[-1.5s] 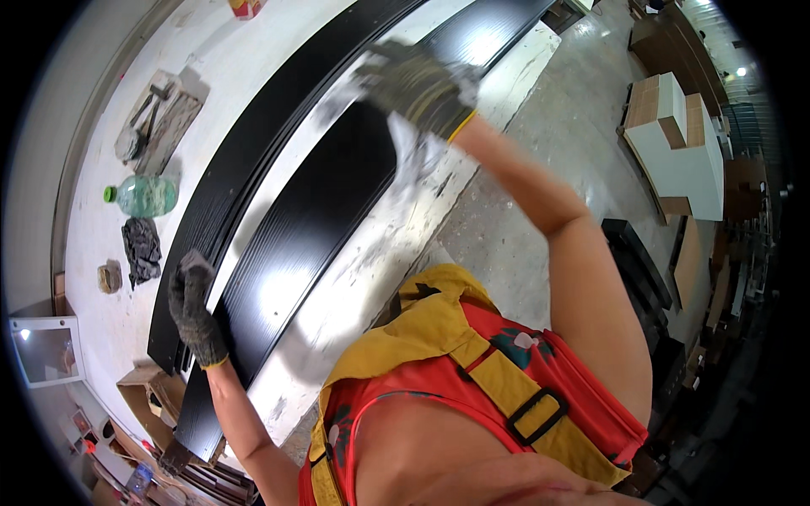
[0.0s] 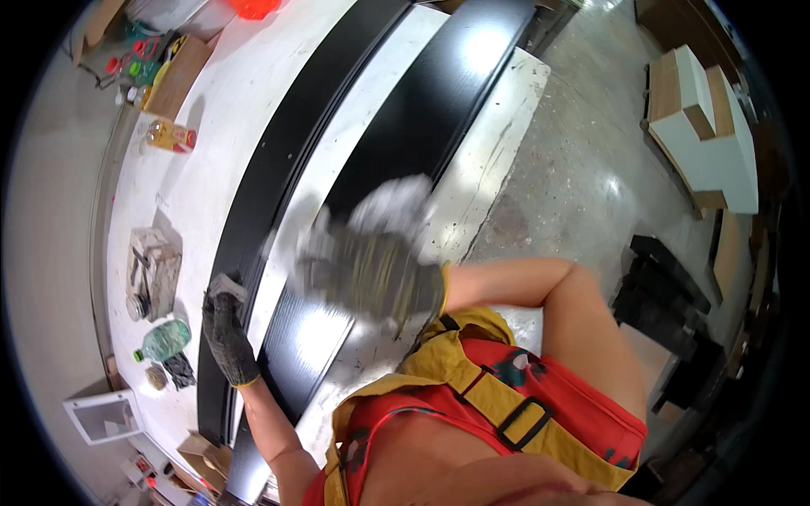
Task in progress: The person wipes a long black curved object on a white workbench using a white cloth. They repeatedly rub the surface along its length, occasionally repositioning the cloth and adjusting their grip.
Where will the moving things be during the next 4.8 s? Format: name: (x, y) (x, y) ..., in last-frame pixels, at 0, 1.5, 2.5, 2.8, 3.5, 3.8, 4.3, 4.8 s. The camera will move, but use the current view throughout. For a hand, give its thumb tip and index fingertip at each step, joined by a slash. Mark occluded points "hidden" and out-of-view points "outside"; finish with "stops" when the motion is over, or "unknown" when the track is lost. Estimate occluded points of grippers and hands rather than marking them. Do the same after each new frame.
white cloth: (380, 218) (448, 178) (293, 385) (349, 337) (344, 367) (378, 301) (354, 376) (352, 387)
small grey sandpaper piece: (228, 288) (233, 257) (214, 326) (228, 351) (219, 340) (215, 335) (209, 328) (208, 389)
left hand: (220, 295)/(227, 278) (222, 274)/(226, 256) (216, 346)/(214, 332) (211, 355)/(214, 342) (213, 365)/(216, 349) (208, 353)/(212, 338) (209, 344)/(209, 331) (210, 403)/(208, 381)
right hand: (349, 291)/(308, 267) (457, 79)/(462, 62) (303, 407)/(282, 401) (345, 313)/(332, 306) (348, 338)/(322, 347) (380, 272)/(358, 259) (372, 364)/(352, 362) (367, 394)/(349, 383)

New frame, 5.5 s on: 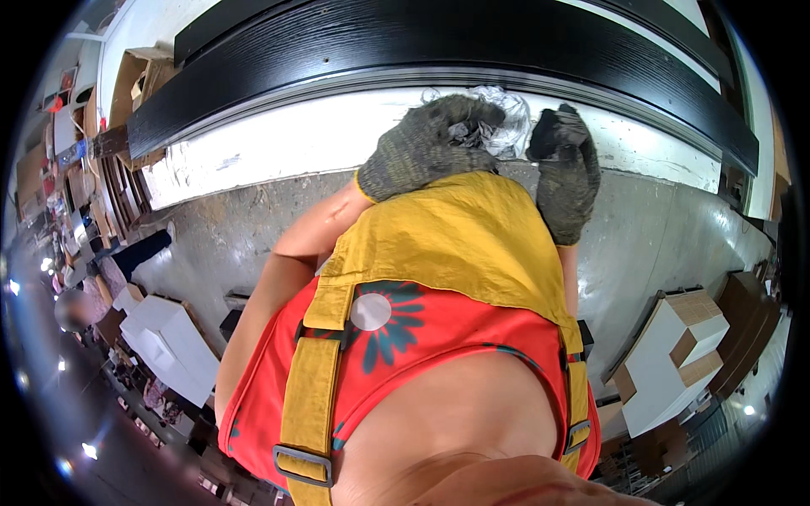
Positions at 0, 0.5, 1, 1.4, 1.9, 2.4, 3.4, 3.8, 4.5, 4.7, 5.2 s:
small grey sandpaper piece: (471, 132) (575, 97) (567, 93) (570, 98) (538, 81) (505, 79) (552, 144) (559, 156) (623, 162) (706, 142) (708, 99)
long black wood-grain board: (240, 15) (240, 15) (240, 15) (240, 15) (240, 15) (240, 15) outside (507, 1) (503, 7) (508, 23) (503, 26)
left hand: (491, 163)/(492, 120) (357, 118)/(364, 114) (365, 116)/(369, 115) (366, 113)/(371, 111) (368, 117)/(375, 117) (399, 149)/(393, 135) (424, 60)/outside (368, 21)/outside (359, 21)/outside (358, 25)/outside (352, 29)/outside
right hand: (557, 138)/(554, 115) (560, 104)/(586, 86) (556, 97)/(578, 77) (556, 105)/(580, 84) (520, 97)/(543, 71) (497, 89)/(508, 62) (543, 145)/(561, 134) (548, 164)/(569, 156) (612, 158)/(631, 155) (696, 147)/(710, 149) (705, 99)/(724, 106)

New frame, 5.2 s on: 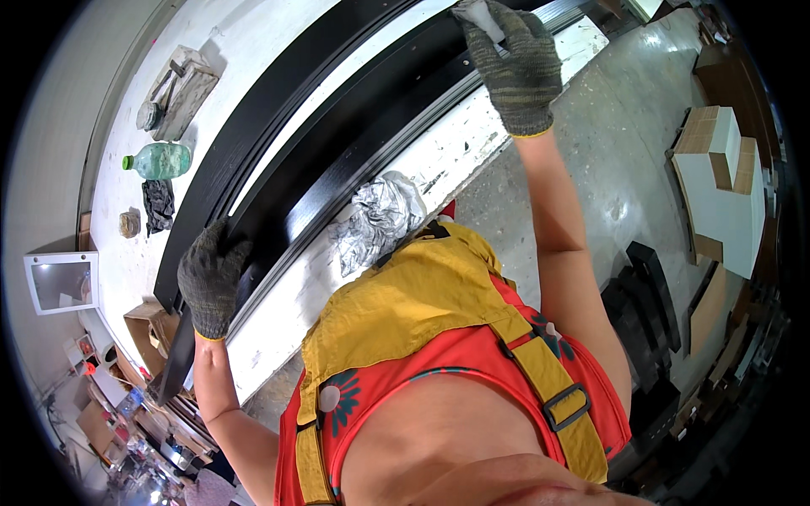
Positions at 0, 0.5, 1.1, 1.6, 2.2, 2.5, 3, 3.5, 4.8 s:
small grey sandpaper piece: (477, 16) (499, 15) (500, 12) (456, 25) (498, 4) (518, 9) (342, 121) (294, 182) (271, 205)
long black wood-grain board: (342, 123) (344, 119) (346, 117) (342, 117) (341, 119) (341, 121) (315, 147) (291, 177) (350, 107)
left hand: (243, 245)/(224, 222) (243, 243)/(224, 222) (240, 242)/(220, 217) (241, 242)/(221, 217) (241, 245)/(219, 219) (243, 244)/(220, 219) (243, 240)/(224, 215) (250, 235)/(232, 208) (223, 280)/(203, 271)
right hand: (476, 21)/(492, 1) (480, 21)/(497, 2) (489, 10)/outside (453, 32)/(456, 14) outside (508, 0)/outside (351, 126)/(360, 88) (306, 189)/(295, 154) (282, 226)/(266, 187)

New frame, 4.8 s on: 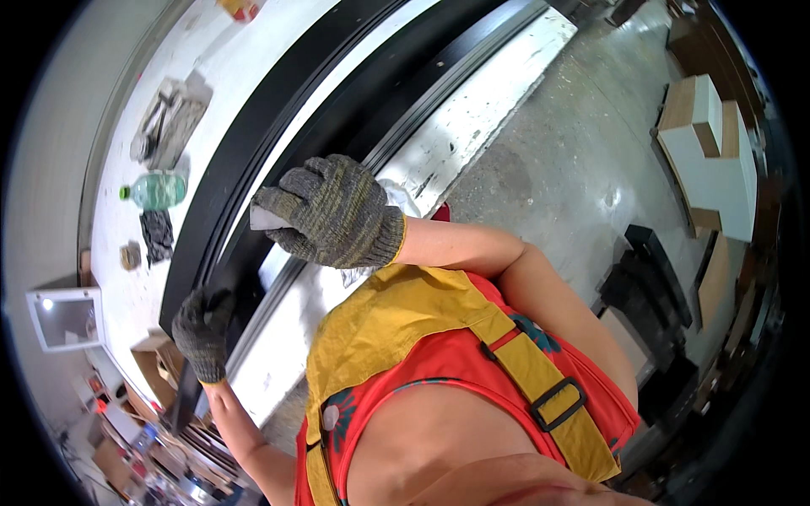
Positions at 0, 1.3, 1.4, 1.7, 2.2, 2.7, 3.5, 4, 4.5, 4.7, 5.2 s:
small grey sandpaper piece: (267, 216) hidden hidden hidden outside (271, 233) (262, 249) (209, 347) (213, 319) (306, 172) (426, 151)
long black wood-grain board: (335, 124) (361, 95) (360, 96) (353, 106) (354, 117) (276, 206) (264, 222) (242, 249) (317, 151) (298, 178) (310, 161)
left hand: (225, 300)/(205, 293) (220, 324)/(204, 320) (220, 326)/(204, 322) (217, 328)/(203, 325) (218, 322)/(206, 316) (235, 289)/(209, 276) (213, 345)/(187, 339) (211, 347)/(186, 341) (203, 357)/(187, 354) (205, 355)/(189, 352) (208, 344)/(192, 336)
right hand: (280, 236)/(261, 198) outside outside outside (497, 7)/outside (295, 229)/(272, 204) (295, 207)/(278, 192) (232, 311)/(209, 306) (232, 312)/(215, 294) (331, 147)/(329, 121) (436, 137)/(431, 138)

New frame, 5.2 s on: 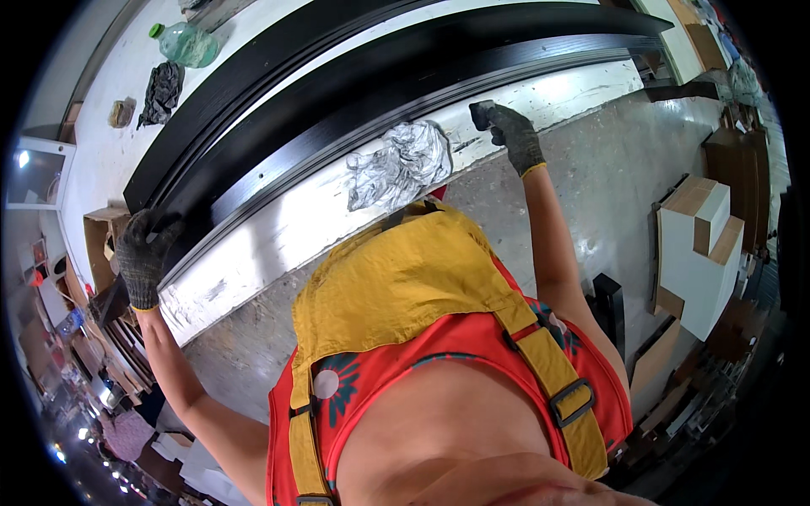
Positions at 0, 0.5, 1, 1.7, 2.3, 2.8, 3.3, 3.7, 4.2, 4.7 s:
white cloth: (399, 164) (399, 164) (423, 152) (408, 53) (614, 22) (640, 51) outside (625, 38) (664, 51) (541, 46)
long black wood-grain board: (367, 73) (369, 74) (352, 74) (268, 129) (392, 57) (389, 65) (381, 67) (391, 69) (400, 68) (399, 70)
left hand: (174, 227)/(159, 213) (169, 229)/(154, 218) (170, 227)/(156, 217) (170, 238)/(152, 232) (158, 251)/(139, 244) (156, 264)/(135, 256) (157, 260)/(140, 256) (154, 266)/(137, 261) (155, 268)/(138, 261) (160, 246)/(148, 238)
right hand: (491, 108)/(484, 108) (460, 121)/(467, 103) (418, 137)/(409, 111) (423, 24)/(421, 2) (645, 9)/(645, 6) (669, 33)/(671, 29) (579, 10)/outside (640, 4)/outside (689, 36)/(688, 36) (552, 7)/outside

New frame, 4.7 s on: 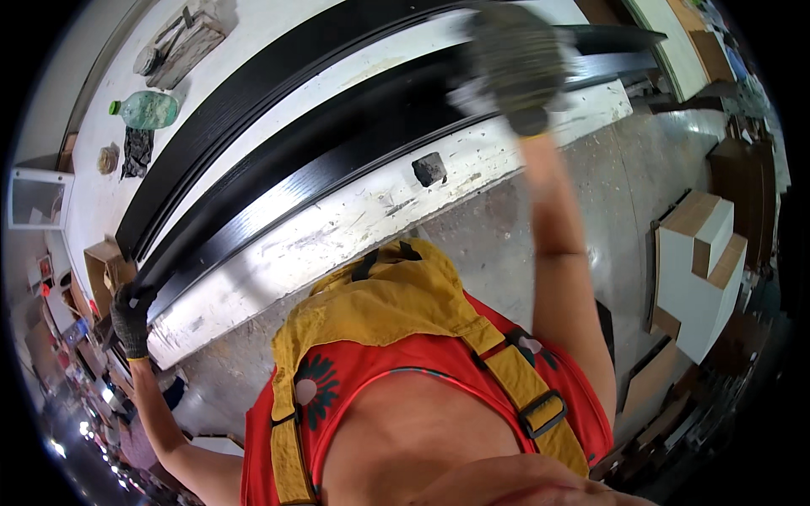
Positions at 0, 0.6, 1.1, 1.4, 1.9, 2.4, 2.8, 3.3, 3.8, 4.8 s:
white cloth: (478, 91) (422, 70) (555, 36) (560, 29) (610, 64) (575, 108) (551, 155) (527, 170) (292, 221) (616, 41)
long black wood-grain board: (354, 111) (305, 113) (327, 70) (324, 69) (360, 77) (358, 80) (309, 139) (302, 176) (366, 101) (422, 105)
left hand: (145, 295)/(135, 288) (147, 278)/(130, 263) (142, 279)/(132, 266) (143, 281)/(128, 260) (144, 287)/(130, 271) (144, 284)/(124, 271) (149, 293)/(137, 281) (195, 305)/(171, 262) (209, 281)/(191, 224) (202, 281)/(174, 235)
right hand: (495, 36)/(495, 14) (266, 86)/(287, 54) outside outside (661, 38)/(648, 26) (615, 78)/(609, 67) (566, 82)/(529, 85) (536, 107)/(511, 95) (240, 212)/(222, 177) (621, 3)/(628, 16)

